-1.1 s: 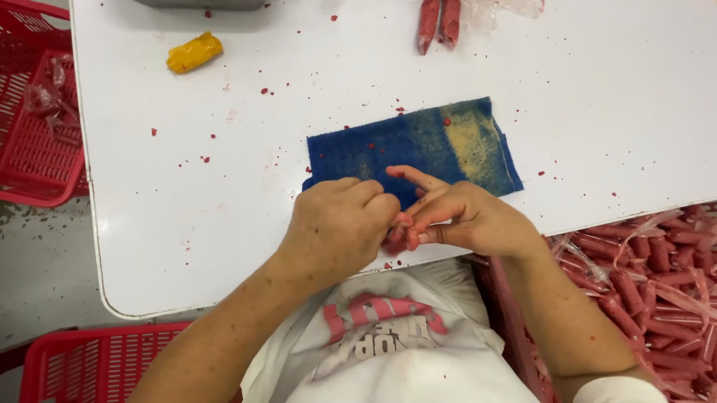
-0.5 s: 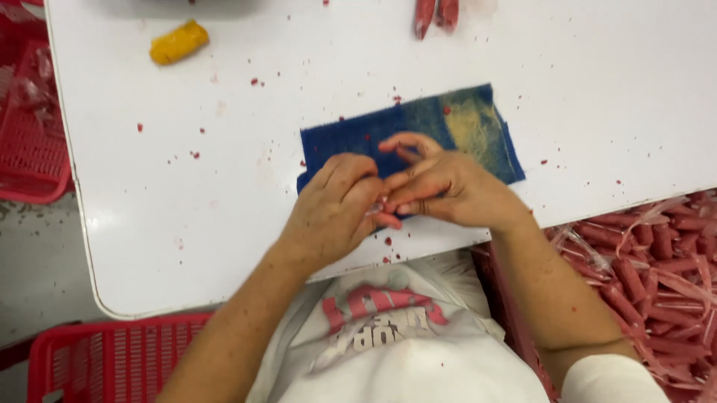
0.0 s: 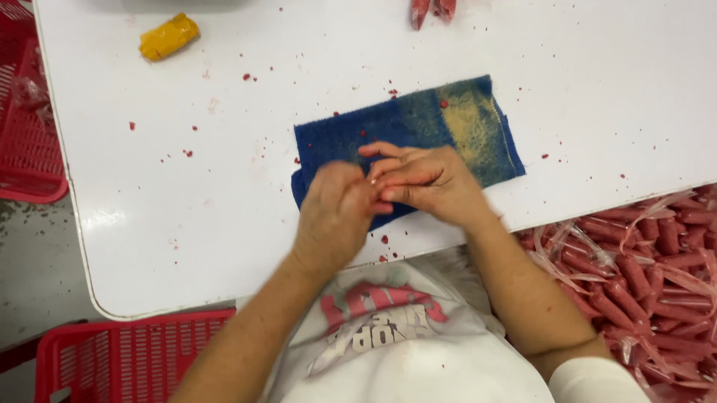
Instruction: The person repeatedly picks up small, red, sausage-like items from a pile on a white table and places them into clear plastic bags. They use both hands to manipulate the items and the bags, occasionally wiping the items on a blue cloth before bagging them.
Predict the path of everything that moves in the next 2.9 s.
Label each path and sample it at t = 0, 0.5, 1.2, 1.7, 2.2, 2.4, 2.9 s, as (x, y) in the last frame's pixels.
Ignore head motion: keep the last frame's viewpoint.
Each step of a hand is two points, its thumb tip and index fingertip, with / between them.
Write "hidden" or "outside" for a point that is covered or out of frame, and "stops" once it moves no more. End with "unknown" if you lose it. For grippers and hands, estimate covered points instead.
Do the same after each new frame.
red sausage in clear plastic wrap: (374, 193) (369, 197) (419, 193) hidden hidden hidden hidden
red sausage in clear plastic wrap: (419, 12) (419, 12) (419, 12) outside (391, 146) (411, 174) (382, 224)
left hand: (390, 207)/(380, 195) (358, 178)/(350, 191) (435, 175)/(436, 145) (442, 2)/outside (435, 157)/(416, 98) (429, 141)/(450, 148) (370, 295)/(370, 318)
right hand: (377, 194)/(372, 186) (361, 174)/(369, 161) (419, 167)/(398, 162) (572, 253)/(574, 213) (411, 134)/(386, 151) (414, 188)/(401, 205) (386, 289)/(379, 289)

